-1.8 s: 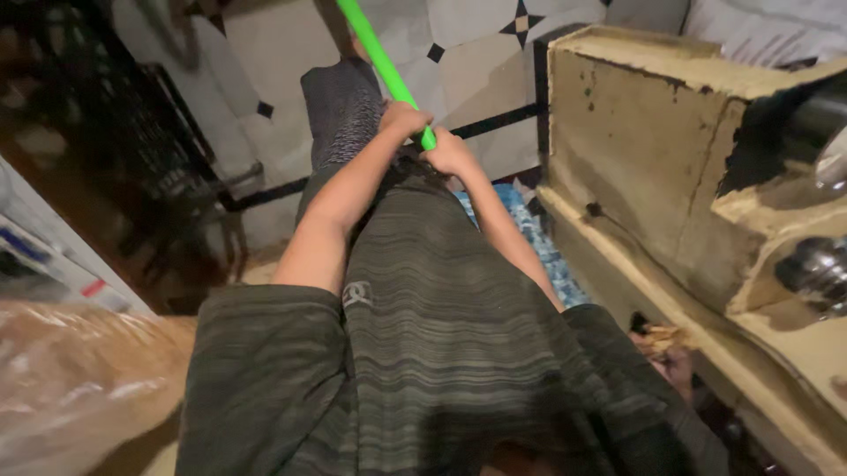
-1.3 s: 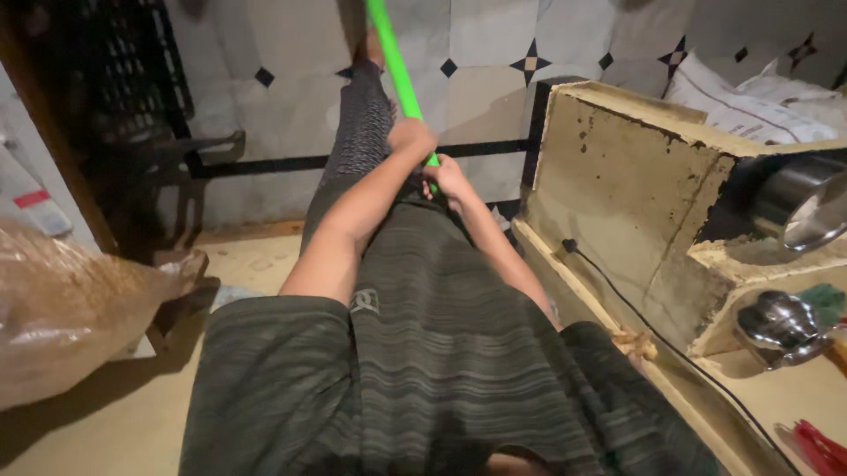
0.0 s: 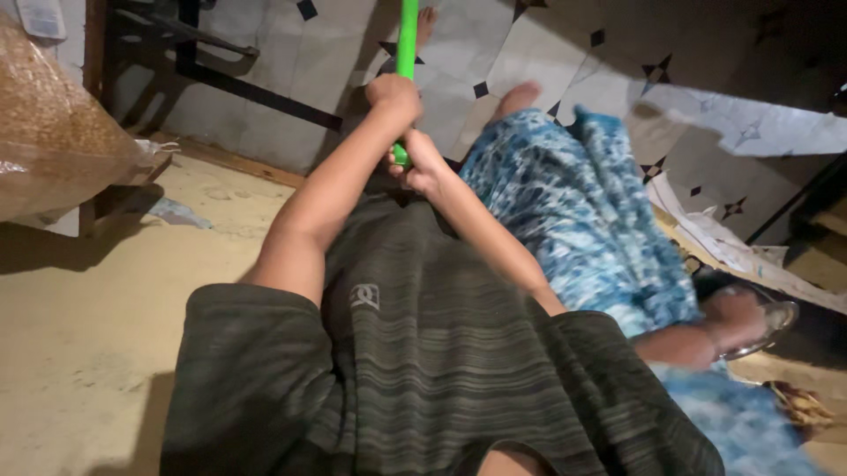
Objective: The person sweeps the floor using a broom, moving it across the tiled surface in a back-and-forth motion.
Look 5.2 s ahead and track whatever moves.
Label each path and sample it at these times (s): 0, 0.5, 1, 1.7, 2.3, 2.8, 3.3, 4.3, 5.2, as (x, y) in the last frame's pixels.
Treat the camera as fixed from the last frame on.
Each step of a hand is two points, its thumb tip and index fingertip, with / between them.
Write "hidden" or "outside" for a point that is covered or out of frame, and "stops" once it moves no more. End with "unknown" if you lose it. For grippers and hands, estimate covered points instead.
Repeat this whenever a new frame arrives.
broom with green handle: (408, 37) (354, 34) (329, 36) (394, 4) outside outside outside outside outside
left hand: (408, 97)/(402, 94) (377, 91)/(368, 88) (373, 105)/(362, 102) (468, 85)/(463, 112) (535, 24)/(527, 51) outside outside outside/(591, 6) outside
right hand: (394, 128)/(391, 138) (368, 129)/(369, 139) (371, 146)/(375, 147) (458, 120)/(451, 102) (536, 40)/(526, 20) outside outside outside outside

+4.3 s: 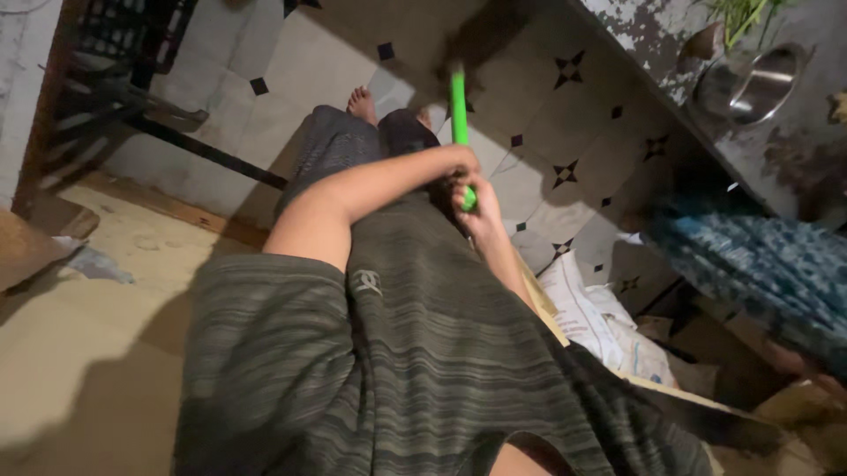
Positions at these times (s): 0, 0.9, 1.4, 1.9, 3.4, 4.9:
broom with green handle: (459, 103) outside outside outside outside outside
left hand: (479, 168)/(469, 171) (378, 20)/(367, 31) outside outside outside outside
right hand: (462, 180)/(463, 177) (366, 41)/(368, 48) outside outside outside outside

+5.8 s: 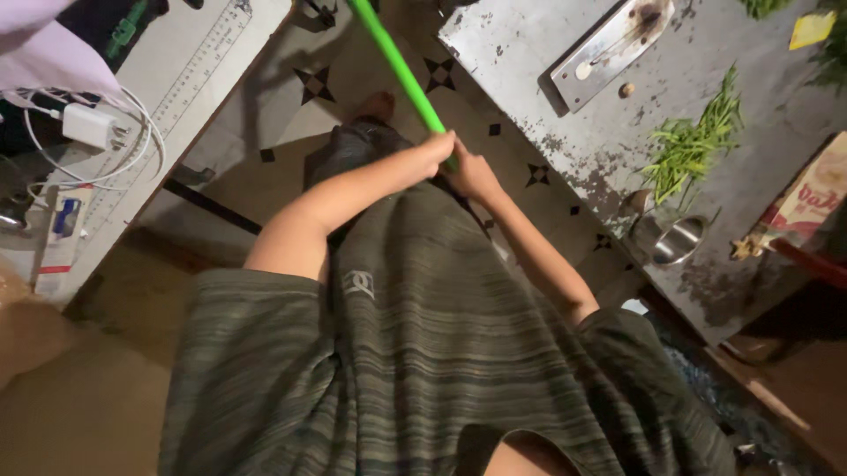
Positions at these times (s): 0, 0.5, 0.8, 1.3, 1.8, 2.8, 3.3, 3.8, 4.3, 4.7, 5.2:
broom with green handle: (397, 62) (385, 41) (403, 34) (386, 44) (408, 51) (384, 34) (359, 10) outside outside outside (393, 4)
left hand: (453, 127)/(457, 138) (420, 72)/(416, 78) (435, 83)/(435, 78) (432, 100)/(438, 104) (451, 121)/(460, 135) (420, 78)/(426, 88) (417, 78)/(425, 95) (442, 79)/(448, 107) (431, 73)/(437, 98) (418, 70)/(425, 87) (435, 87)/(439, 98)
right hand: (441, 170)/(456, 136) (403, 108)/(404, 105) (420, 114)/(432, 74) (421, 137)/(428, 92) (452, 160)/(459, 115) (412, 115)/(418, 82) (400, 112)/(402, 71) (444, 131)/(431, 90) (420, 125)/(431, 79) (394, 108)/(407, 89) (416, 131)/(430, 87)

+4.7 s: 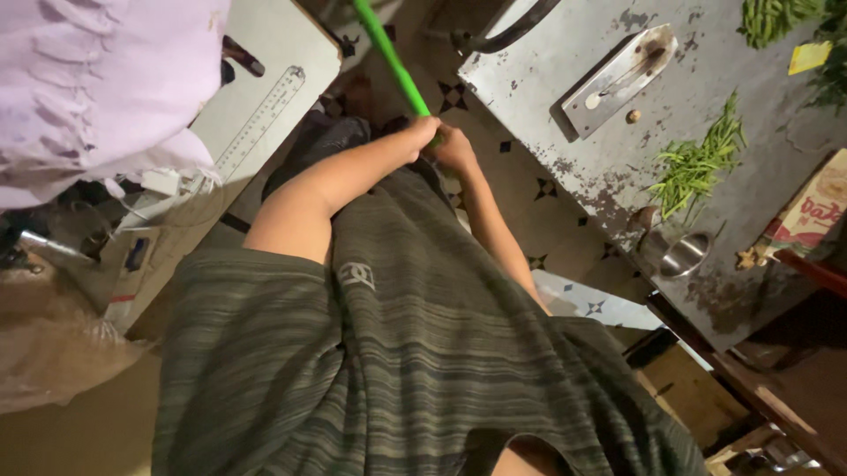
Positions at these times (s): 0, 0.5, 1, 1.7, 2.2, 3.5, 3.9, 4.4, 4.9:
broom with green handle: (390, 56) (423, 61) (419, 71) (444, 46) (414, 25) (436, 27) (405, 61) (412, 26) (416, 67)
left hand: (443, 114)/(448, 128) (458, 128)/(461, 137) (450, 141)/(452, 149) (466, 122)/(455, 131) (439, 73)/(431, 80) (452, 78)/(438, 79) (458, 142)/(450, 163) (438, 71)/(438, 77) (460, 166)/(456, 172)
right hand: (422, 150)/(433, 131) (444, 173)/(457, 134) (424, 155)/(428, 146) (449, 168)/(452, 135) (422, 97)/(422, 95) (440, 112)/(440, 105) (452, 187)/(461, 161) (413, 85)/(420, 81) (441, 188)/(444, 169)

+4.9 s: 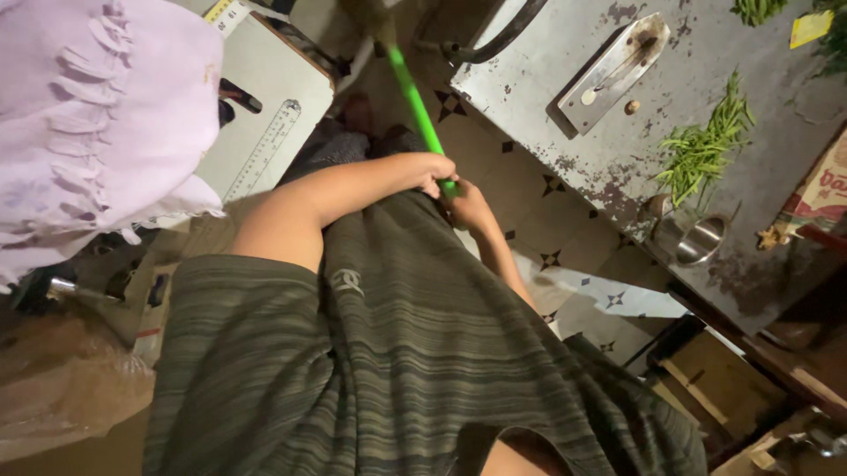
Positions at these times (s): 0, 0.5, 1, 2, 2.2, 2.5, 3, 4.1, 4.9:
broom with green handle: (409, 87) (430, 36) (380, 75) (433, 46) (420, 26) (432, 23) (389, 37) (407, 29) (380, 42)
left hand: (462, 177)/(459, 183) (446, 80)/(449, 84) (450, 162)/(445, 165) (454, 117)/(448, 124) (445, 76)/(442, 85) (455, 66)/(443, 70) (422, 98)/(413, 100) (442, 130)/(422, 128) (431, 103)/(427, 109)
right hand: (443, 202)/(445, 183) (430, 102)/(439, 82) (436, 184)/(434, 167) (434, 125)/(430, 125) (426, 86)/(425, 85) (440, 88)/(436, 88) (411, 101)/(409, 104) (432, 152)/(421, 146) (417, 133)/(413, 123)

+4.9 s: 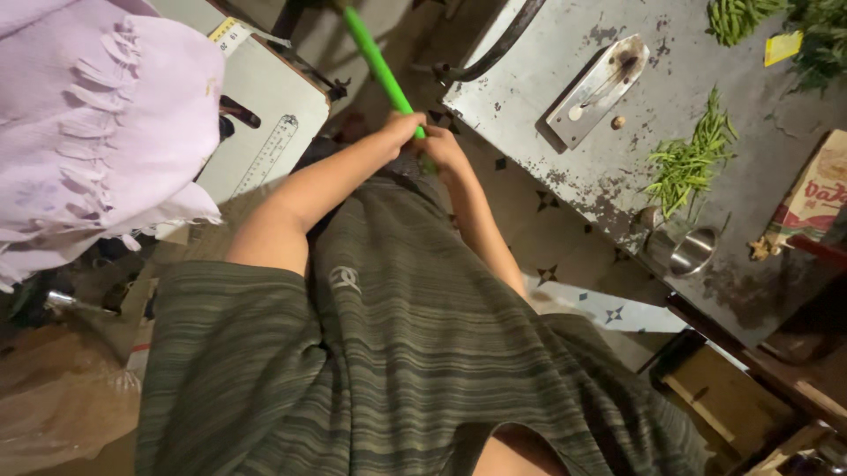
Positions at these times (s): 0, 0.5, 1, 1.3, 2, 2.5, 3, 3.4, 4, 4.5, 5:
broom with green handle: (377, 63) (377, 95) (378, 69) (420, 84) (424, 95) (425, 190) (435, 264) (423, 348) (411, 353) (376, 317) (367, 285)
left hand: (426, 120)/(422, 126) (452, 157)/(455, 168) (428, 133)/(425, 138) (444, 159)/(432, 161) (471, 153)/(457, 153) (466, 210)/(456, 211) (478, 268)/(469, 267) (467, 330)/(467, 322) (443, 333)/(447, 331) (434, 293)/(436, 286) (402, 263)/(405, 259)
right hand: (413, 148)/(408, 138) (451, 191)/(450, 162) (413, 162)/(415, 138) (428, 179)/(424, 177) (469, 191)/(468, 191) (462, 242)/(461, 244) (473, 318)/(473, 317) (478, 365)/(478, 364) (456, 349)/(452, 347) (448, 314)/(435, 309) (415, 283)/(416, 284)

